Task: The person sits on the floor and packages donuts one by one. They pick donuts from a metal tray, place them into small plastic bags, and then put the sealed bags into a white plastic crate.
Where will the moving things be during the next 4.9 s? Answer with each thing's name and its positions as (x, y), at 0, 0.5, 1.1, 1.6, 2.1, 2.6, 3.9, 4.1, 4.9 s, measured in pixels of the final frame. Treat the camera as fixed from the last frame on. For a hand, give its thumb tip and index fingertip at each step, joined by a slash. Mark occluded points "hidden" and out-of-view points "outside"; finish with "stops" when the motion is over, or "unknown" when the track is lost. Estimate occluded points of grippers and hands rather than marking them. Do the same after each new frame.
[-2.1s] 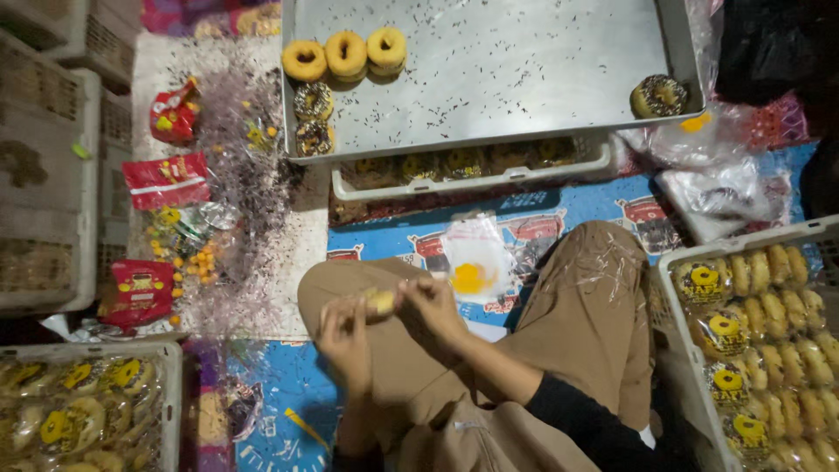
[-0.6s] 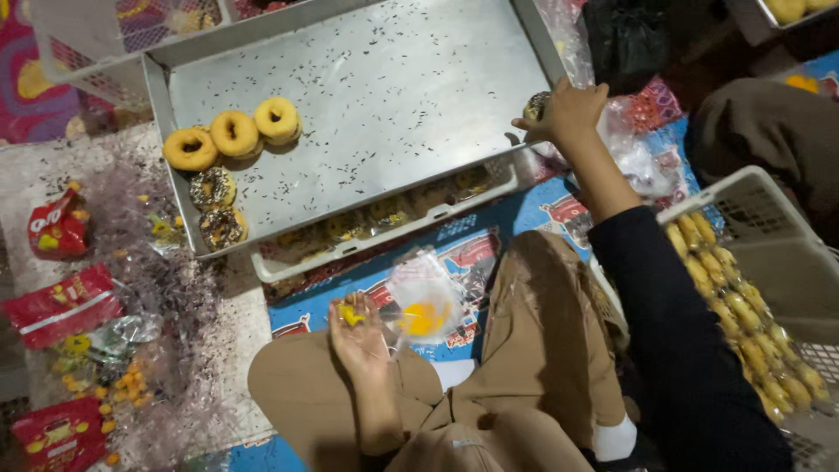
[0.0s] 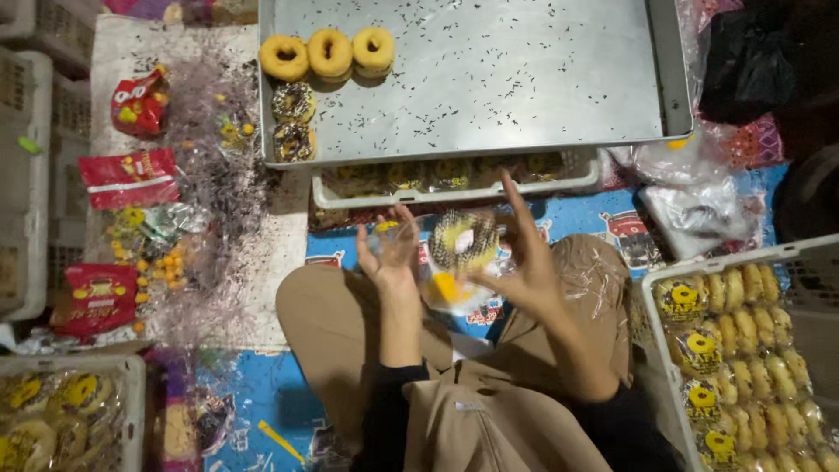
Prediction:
chocolate sprinkle donut: (463, 241) (399, 303) (428, 358) (403, 368) (379, 378) (368, 340) (380, 262) stops
chocolate sprinkle donut: (294, 142) (294, 142) (294, 142) (294, 142) (294, 142) (294, 142) (294, 142) (288, 136) (441, 281)
clear plastic bag with yellow logo: (388, 229) (393, 288) (424, 350) (448, 402) (377, 378) (369, 342) (380, 262) stops
clear plastic bag with yellow logo: hidden hidden hidden hidden hidden hidden (318, 260) (296, 276) (360, 248)
left hand: (359, 226)/(376, 218) (386, 289)/(378, 239) (404, 316)/(414, 291) (450, 399)/(443, 398) (345, 327)/(341, 319) (352, 351)/(344, 362) (296, 251)/(305, 242) (272, 275)/(274, 267) (324, 252)/(340, 231)
right hand: (462, 275)/(507, 177) (439, 328)/(470, 269) (464, 377)/(438, 337) (468, 410)/(466, 397) (455, 305)/(440, 296) (407, 332)/(409, 344) (350, 316)/(318, 280) (312, 149)/(276, 118) (437, 313)/(482, 225)

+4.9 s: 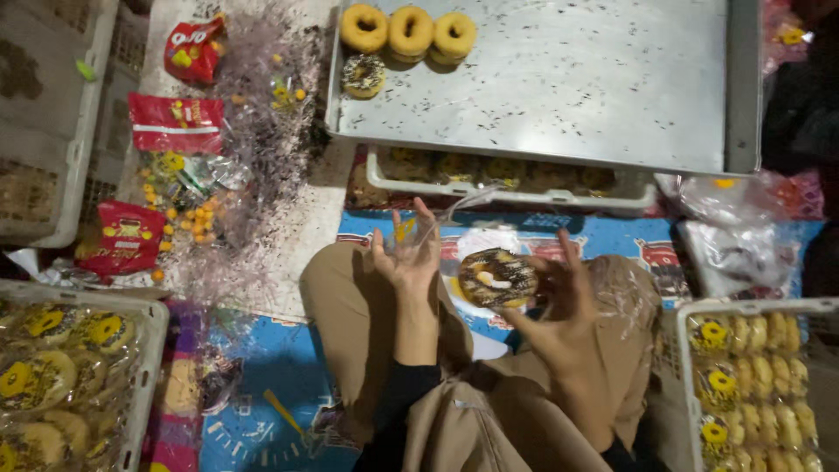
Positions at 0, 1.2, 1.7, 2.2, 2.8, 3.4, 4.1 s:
chocolate sprinkle donut: (497, 278) (502, 393) (545, 407) (521, 401) (430, 353) (399, 280) (424, 248)
clear plastic bag with yellow logo: (409, 232) (495, 379) (537, 397) (510, 385) (429, 344) (399, 282) (424, 248)
clear plastic bag with yellow logo: hidden hidden (468, 377) (468, 377) (468, 377) (468, 377) (450, 347)
left hand: (373, 229)/(391, 211) (507, 355)/(490, 334) (531, 415)/(538, 375) (513, 388)/(505, 383) (420, 300)/(418, 296) (388, 288)/(376, 289) (445, 281)/(487, 309)
right hand: (498, 307)/(563, 229) (531, 354)/(527, 304) (565, 378)/(556, 344) (532, 409)/(530, 390) (484, 341)/(465, 296) (467, 300)/(474, 296) (489, 376)/(486, 373)

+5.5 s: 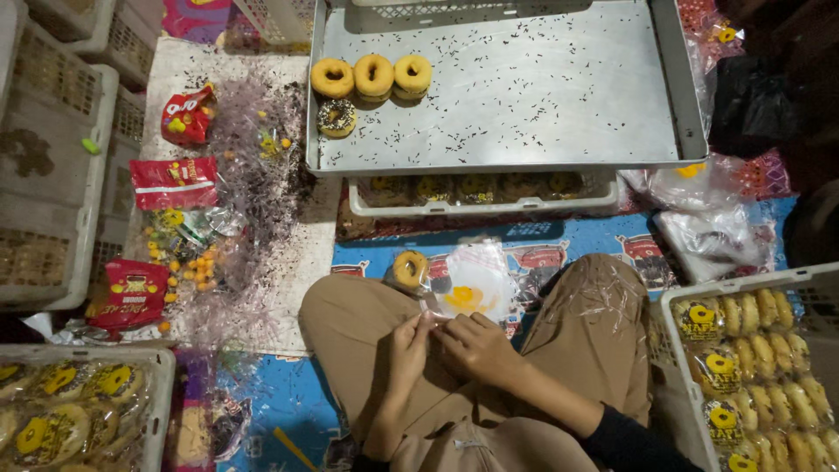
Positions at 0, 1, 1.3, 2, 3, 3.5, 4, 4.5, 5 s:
chocolate sprinkle donut: (412, 72) (400, 66) (399, 61) (420, 279) (498, 348) (466, 351) (458, 344) (380, 307) (400, 266)
clear plastic bag with yellow logo: (435, 315) (307, 280) (332, 275) (412, 275) (480, 329) (455, 331) (450, 330) (380, 307) (400, 272)
left hand: (427, 317)/(436, 321) (284, 272)/(291, 265) (306, 269)/(314, 258) (379, 271)/(384, 231) (479, 372)/(475, 363) (451, 373)/(451, 363) (436, 363)/(440, 354) (360, 305)/(355, 306) (388, 276)/(377, 278)
right hand: (446, 348)/(439, 330) (385, 75)/(396, 37) (386, 80)/(393, 43) (451, 311)/(487, 254) (500, 372)/(492, 356) (476, 368)/(471, 352) (504, 314)/(492, 295) (395, 303)/(398, 307) (458, 284)/(464, 278)

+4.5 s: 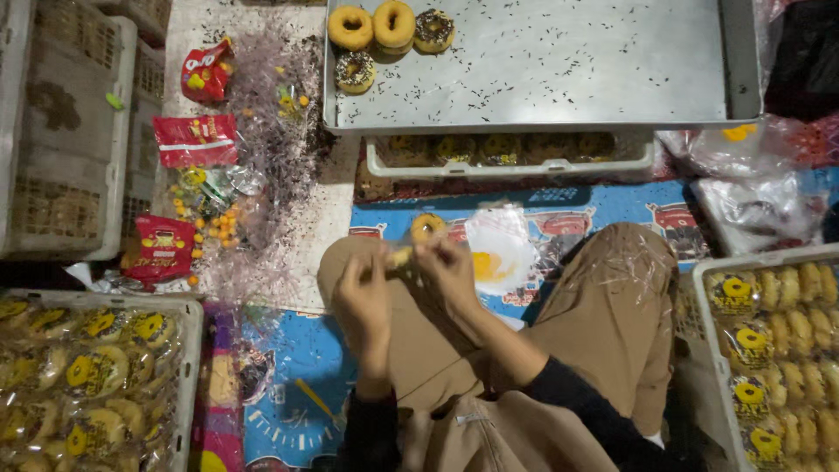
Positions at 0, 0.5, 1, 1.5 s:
chocolate sprinkle donut: (400, 258) (421, 224) (430, 222) (613, 297)
clear plastic bag with yellow logo: (400, 260) (420, 227) (430, 222) (613, 297)
left hand: (380, 256)/(375, 258) (409, 231)/(398, 232) (430, 251)/(444, 195) (597, 292)/(604, 249)
right hand: (415, 256)/(417, 261) (479, 242)/(485, 235) (525, 271)/(525, 262) (604, 305)/(652, 260)

